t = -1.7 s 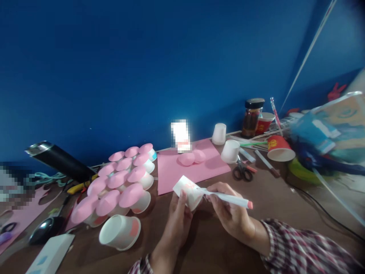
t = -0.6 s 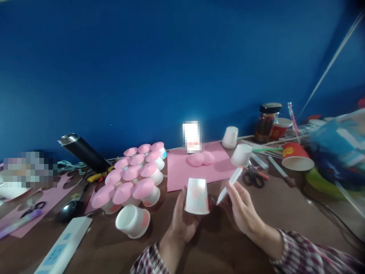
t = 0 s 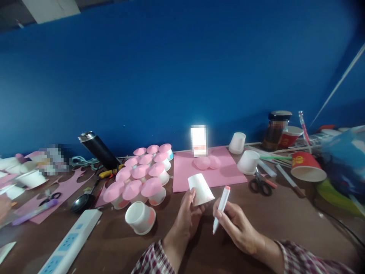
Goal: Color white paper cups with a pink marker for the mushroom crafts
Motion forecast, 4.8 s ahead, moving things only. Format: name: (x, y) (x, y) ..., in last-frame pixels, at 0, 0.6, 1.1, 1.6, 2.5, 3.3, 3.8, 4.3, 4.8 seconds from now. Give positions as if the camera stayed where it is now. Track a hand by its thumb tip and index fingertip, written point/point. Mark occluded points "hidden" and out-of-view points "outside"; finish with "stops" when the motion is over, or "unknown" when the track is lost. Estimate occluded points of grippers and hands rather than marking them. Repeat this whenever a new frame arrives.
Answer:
pink marker with white barrel: (221, 209) (216, 214) (218, 210) (218, 208) (220, 200) (221, 198) (221, 197) (218, 198) (219, 201)
left hand: (195, 188)/(201, 189) (201, 190)/(203, 188) (201, 191)/(203, 185) (194, 187)/(202, 189) (189, 192)/(192, 187) (196, 188)/(194, 178) (198, 189)/(194, 177) (198, 190)/(195, 180) (201, 191)/(193, 180)
right hand: (217, 209)/(217, 220) (210, 215)/(212, 224) (212, 209)/(213, 220) (213, 205)/(210, 213) (218, 196)/(209, 198) unknown

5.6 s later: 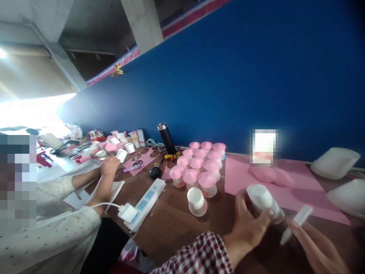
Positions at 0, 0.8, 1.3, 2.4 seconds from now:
pink marker with white barrel: hidden (299, 229) (295, 228) (350, 256)
left hand: (275, 212)/(255, 193) (269, 207)/(254, 191) (270, 206)/(253, 191) (252, 190)/(266, 199)

